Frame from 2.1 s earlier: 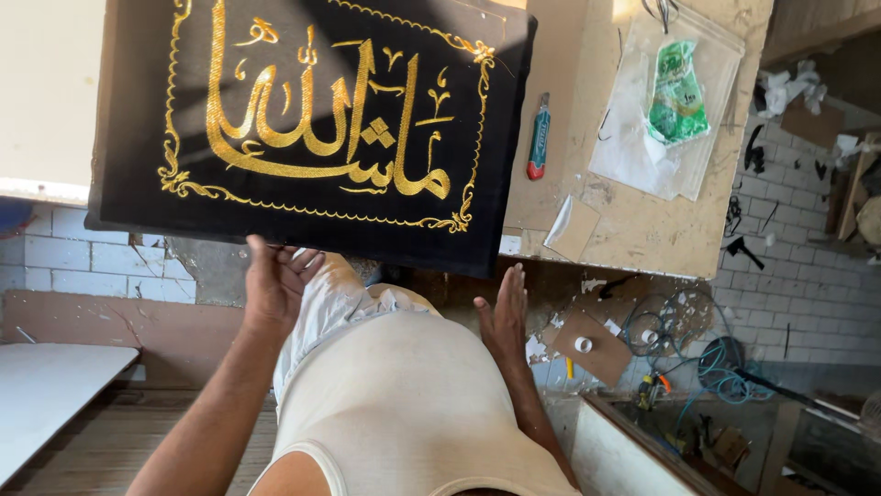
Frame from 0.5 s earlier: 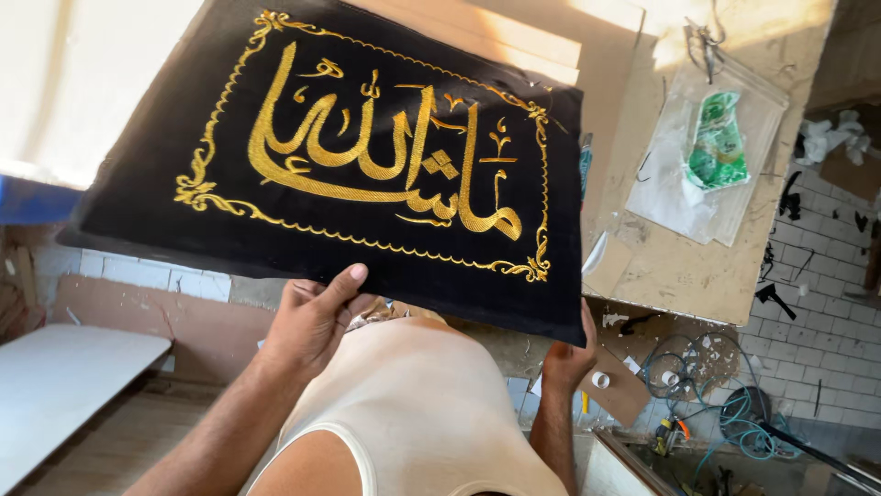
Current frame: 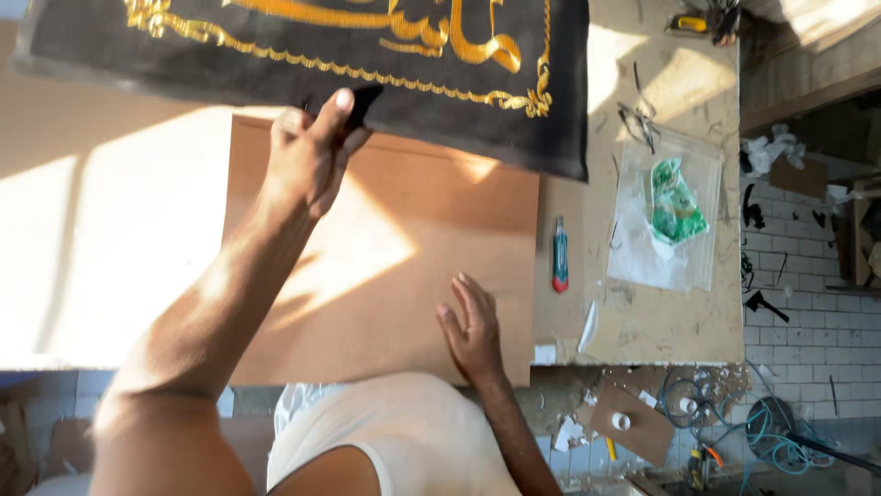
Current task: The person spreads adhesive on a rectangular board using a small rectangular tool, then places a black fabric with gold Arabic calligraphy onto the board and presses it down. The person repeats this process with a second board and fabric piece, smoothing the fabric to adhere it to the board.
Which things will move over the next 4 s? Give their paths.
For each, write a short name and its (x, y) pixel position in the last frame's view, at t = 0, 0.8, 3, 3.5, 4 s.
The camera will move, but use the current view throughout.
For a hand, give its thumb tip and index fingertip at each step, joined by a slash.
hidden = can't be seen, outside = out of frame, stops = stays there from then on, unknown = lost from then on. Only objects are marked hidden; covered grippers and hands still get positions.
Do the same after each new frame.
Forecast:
black fabric panel with gold calligraphy: (330, 34) outside hidden hidden hidden
small rectangular glue spreader card: (602, 331) (602, 331) (602, 331) (600, 336) (708, 240)
left hand: (341, 93)/(318, 120) (353, 3)/(351, 18) unknown
right hand: (443, 309)/(456, 283) (433, 299)/(456, 268) (593, 349)/(617, 343) (595, 352)/(624, 327) (717, 254)/(717, 246)

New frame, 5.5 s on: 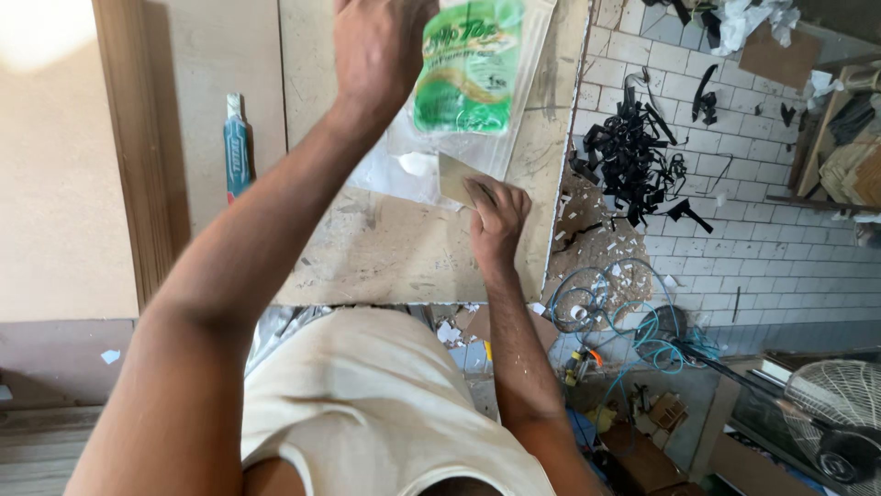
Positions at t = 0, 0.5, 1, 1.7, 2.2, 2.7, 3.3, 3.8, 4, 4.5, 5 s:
green plastic glue pouch: (465, 69) (18, 22) outside outside hidden hidden hidden hidden hidden hidden hidden
small rectangular glue spreader card: (464, 180) (497, 143) (67, 153) outside outside outside outside (242, 369) (330, 250) (381, 157) (107, 257)
brown rectangular fiberboard: (58, 158) (58, 158) (58, 158) (58, 158) (58, 158) (58, 158) outside outside outside outside outside
left hand: (412, 7)/(410, 13) outside outside outside unknown
right hand: (479, 201)/(467, 179) (494, 163)/(505, 153) (83, 169)/(71, 151) outside outside outside outside/(4, 418) (211, 385)/(233, 368) (324, 280)/(336, 270) (384, 184)/(389, 155) (93, 290)/(122, 265)

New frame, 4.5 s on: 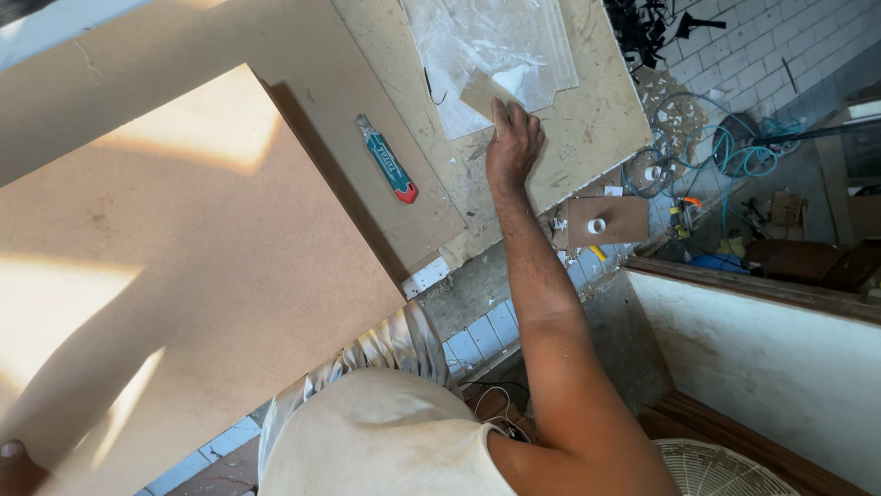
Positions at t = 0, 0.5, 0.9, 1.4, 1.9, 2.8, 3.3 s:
small rectangular glue spreader card: (486, 96) (367, 283) (193, 460) outside (173, 485) (373, 423) (397, 421)
brown rectangular fiberboard: (165, 289) (152, 288) (182, 278) hidden hidden (199, 293) (200, 290)
left hand: (40, 413)/(22, 414) outside outside unknown
right hand: (498, 118)/(495, 87) (379, 306)/(378, 284) (227, 465)/(200, 452) outside outside/(193, 485) (372, 458)/(379, 441) (382, 463)/(387, 451)

